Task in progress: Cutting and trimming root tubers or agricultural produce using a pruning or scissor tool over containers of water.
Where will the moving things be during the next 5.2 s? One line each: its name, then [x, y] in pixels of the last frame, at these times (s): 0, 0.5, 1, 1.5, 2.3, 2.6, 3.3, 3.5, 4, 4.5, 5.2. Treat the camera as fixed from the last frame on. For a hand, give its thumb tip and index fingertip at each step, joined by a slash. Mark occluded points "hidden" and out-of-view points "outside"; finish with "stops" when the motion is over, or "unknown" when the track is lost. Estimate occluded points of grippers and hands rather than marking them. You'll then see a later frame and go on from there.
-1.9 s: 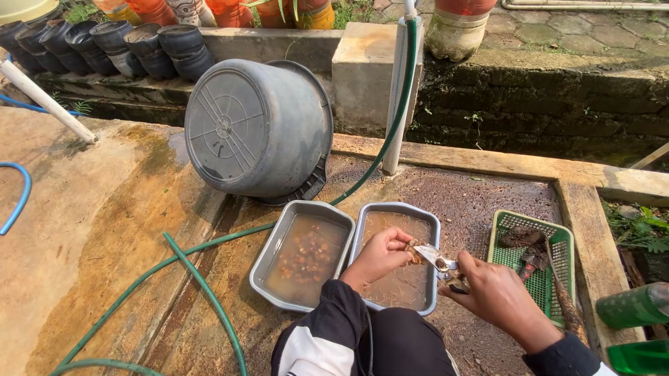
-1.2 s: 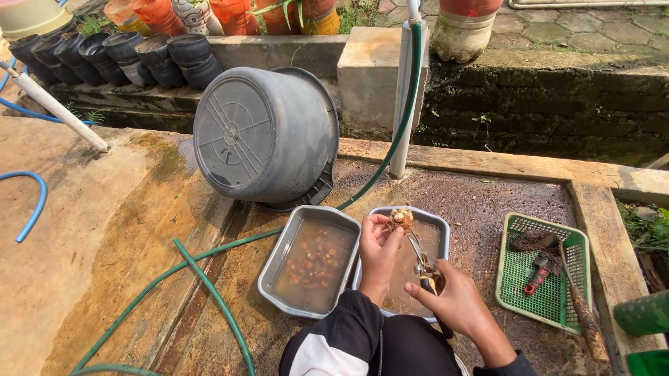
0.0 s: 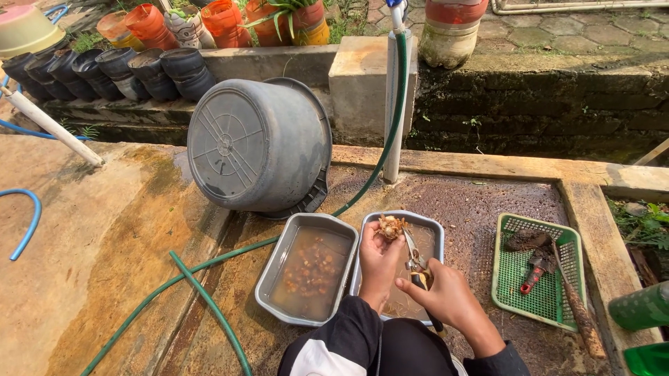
pruning shears: [418, 272] [423, 272] [425, 273] [426, 273] [426, 275] [428, 277] [433, 279] [434, 281] [462, 260] [442, 237] [425, 232]
knobby brown tuber cluster: [391, 227] [396, 226] [397, 226] [405, 227] [409, 230] [411, 234] [413, 230] [418, 235] [405, 233] [419, 243] [404, 236]
left hand: [401, 236]/[390, 225] [400, 237]/[399, 224] [400, 237]/[399, 221] [407, 240]/[404, 218] [415, 243]/[411, 215] [419, 249]/[418, 218] [416, 244]/[413, 222] [419, 247]/[418, 226] [397, 235]/[409, 225] [416, 239]/[413, 248] [388, 231]/[397, 244]
right hand: [397, 283]/[428, 289] [403, 282]/[427, 285] [409, 282]/[425, 290] [406, 282]/[429, 289] [406, 282]/[428, 284] [409, 284]/[429, 294] [415, 288]/[437, 294] [420, 286]/[434, 301] [442, 263]/[445, 260] [424, 245]/[430, 238] [407, 236]/[408, 234]

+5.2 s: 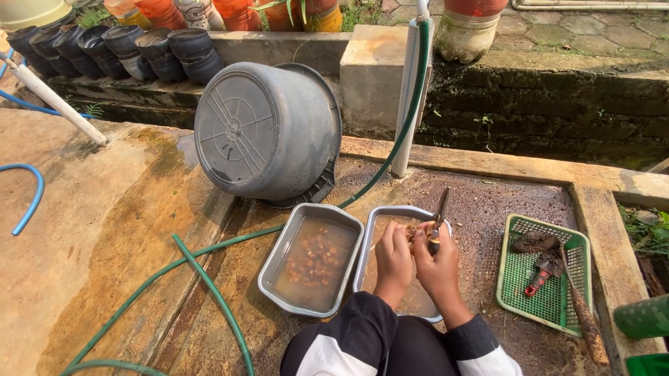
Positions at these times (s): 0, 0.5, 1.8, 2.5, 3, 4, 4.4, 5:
pruning shears: [437, 230] [442, 224] [432, 250] [433, 233] [446, 226] [447, 214] [435, 248] [436, 251]
knobby brown tuber cluster: [414, 233] [409, 225] [399, 233] [407, 235] [410, 232] [422, 223] [399, 218] [408, 217]
left hand: [398, 227]/[406, 241] [389, 222]/[401, 217] [385, 222]/[396, 218] [390, 226]/[399, 222] [386, 222]/[402, 220] [413, 229]/[414, 226] [398, 220]/[394, 216] [410, 225]/[403, 219]
right hand: [417, 233]/[418, 231] [417, 236]/[423, 223] [424, 270]/[441, 245] [412, 244]/[423, 233] [425, 236]/[429, 227] [426, 224]/[426, 209] [423, 268]/[439, 244] [420, 266]/[444, 274]

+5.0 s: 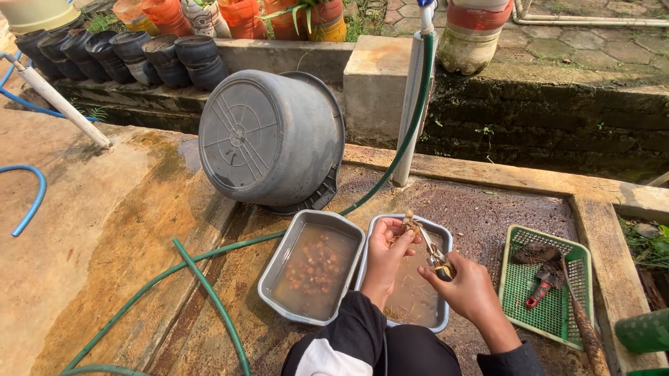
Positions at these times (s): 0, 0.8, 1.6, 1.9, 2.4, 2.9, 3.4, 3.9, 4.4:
pruning shears: [437, 258] [438, 260] [453, 232] [458, 233] [462, 229] [454, 228] [441, 228] [447, 226] [426, 237]
knobby brown tuber cluster: [410, 225] [413, 230] [423, 237] [424, 236] [428, 238] [423, 235] [419, 235] [414, 231] [414, 234]
left hand: [411, 232]/[405, 226] [413, 233]/[409, 229] [423, 242]/[428, 229] [424, 242]/[429, 228] [420, 238]/[430, 231] [418, 238]/[418, 231] [423, 245]/[421, 233] [416, 238]/[412, 231] [419, 240]/[409, 235]
right hand: [421, 273]/[445, 282] [421, 274]/[445, 279] [431, 242]/[439, 231] [435, 240]/[440, 233] [443, 233]/[445, 227] [432, 235]/[436, 226] [433, 238]/[436, 228] [430, 235]/[436, 230] [425, 246]/[431, 232]

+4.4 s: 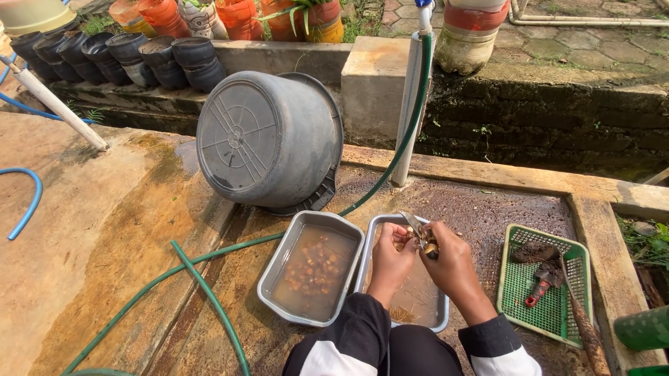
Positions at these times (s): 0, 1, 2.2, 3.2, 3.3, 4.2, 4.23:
pruning shears: [423, 238] [452, 225] [441, 231] [423, 257] stops
left hand: [416, 241]/[406, 235] [408, 235]/[416, 234] [415, 237]/[418, 238] [403, 229]/[401, 224] [401, 229]/[401, 225] [405, 232]/[404, 224] [405, 232]/[404, 224]
right hand: [422, 247]/[428, 233] [437, 235]/[440, 227] [425, 236]/[431, 224] [407, 268]/[434, 274] [409, 269]/[435, 277] [409, 268]/[436, 259] [408, 268]/[435, 261]

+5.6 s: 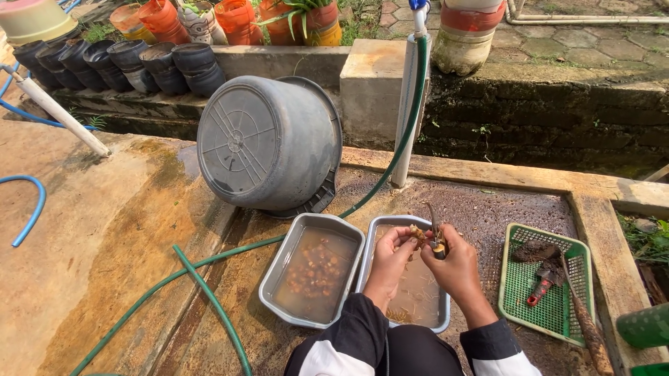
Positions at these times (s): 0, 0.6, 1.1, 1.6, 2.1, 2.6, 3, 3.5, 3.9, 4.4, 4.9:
pruning shears: [436, 237] [443, 239] [467, 255] [413, 249] [409, 248] [420, 248] [423, 250] [438, 253] [438, 256] [435, 257] [433, 262]
knobby brown tuber cluster: [419, 234] [352, 239] [343, 233] [377, 216] [386, 220] [393, 224] [401, 221] [406, 223] [403, 223] [403, 223] [408, 224]
left hand: [415, 239]/[417, 231] [350, 230]/[350, 229] [335, 228]/[340, 219] [374, 219]/[373, 215] [386, 221]/[385, 223] [388, 222]/[388, 218] [400, 230]/[401, 218] [402, 229]/[400, 222] stops
right hand: [426, 248]/[431, 239] [429, 248]/[435, 240] [477, 232]/[459, 243] [403, 275]/[419, 253] [399, 273]/[420, 254] [404, 266]/[425, 258] [410, 275]/[431, 253] [421, 276]/[441, 250] [429, 284]/[447, 263] [424, 283]/[446, 263] [422, 281]/[441, 261]

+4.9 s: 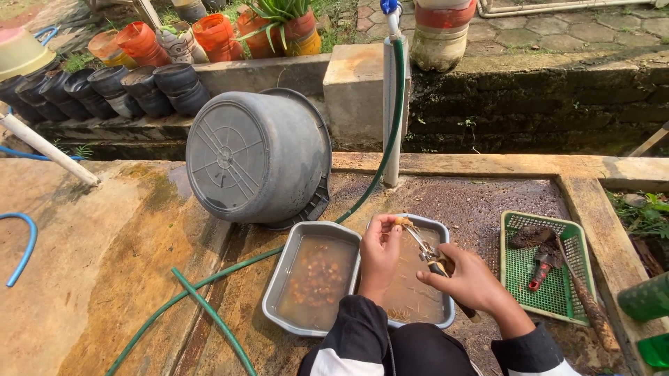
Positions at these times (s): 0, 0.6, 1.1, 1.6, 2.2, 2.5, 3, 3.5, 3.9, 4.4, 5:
pruning shears: [431, 258] [452, 232] [427, 257] [429, 260] [436, 253] [437, 252] [459, 234] [447, 232] [457, 229] [450, 231] [440, 251]
knobby brown tuber cluster: [402, 222] [400, 233] [401, 226] [409, 229] [403, 227] [403, 229] [415, 232] [418, 236] [415, 238] [422, 242] [413, 240]
left hand: [398, 228]/[398, 221] [390, 229]/[397, 225] [395, 228]/[394, 224] [404, 232]/[405, 230] [399, 230]/[401, 221] [401, 233]/[402, 224] [409, 238]/[412, 231] [414, 242]/[415, 233] [412, 243]/[413, 224] [417, 240]/[421, 235] [409, 236]/[412, 228]
right hand: [422, 277]/[438, 256] [441, 242]/[442, 235] [416, 274]/[436, 251] [412, 271]/[437, 263] [418, 267]/[441, 254] [427, 271]/[450, 260] [445, 235]/[439, 229] [424, 239]/[428, 231] [435, 235]/[438, 229] [427, 237]/[435, 231] [427, 263]/[442, 246]

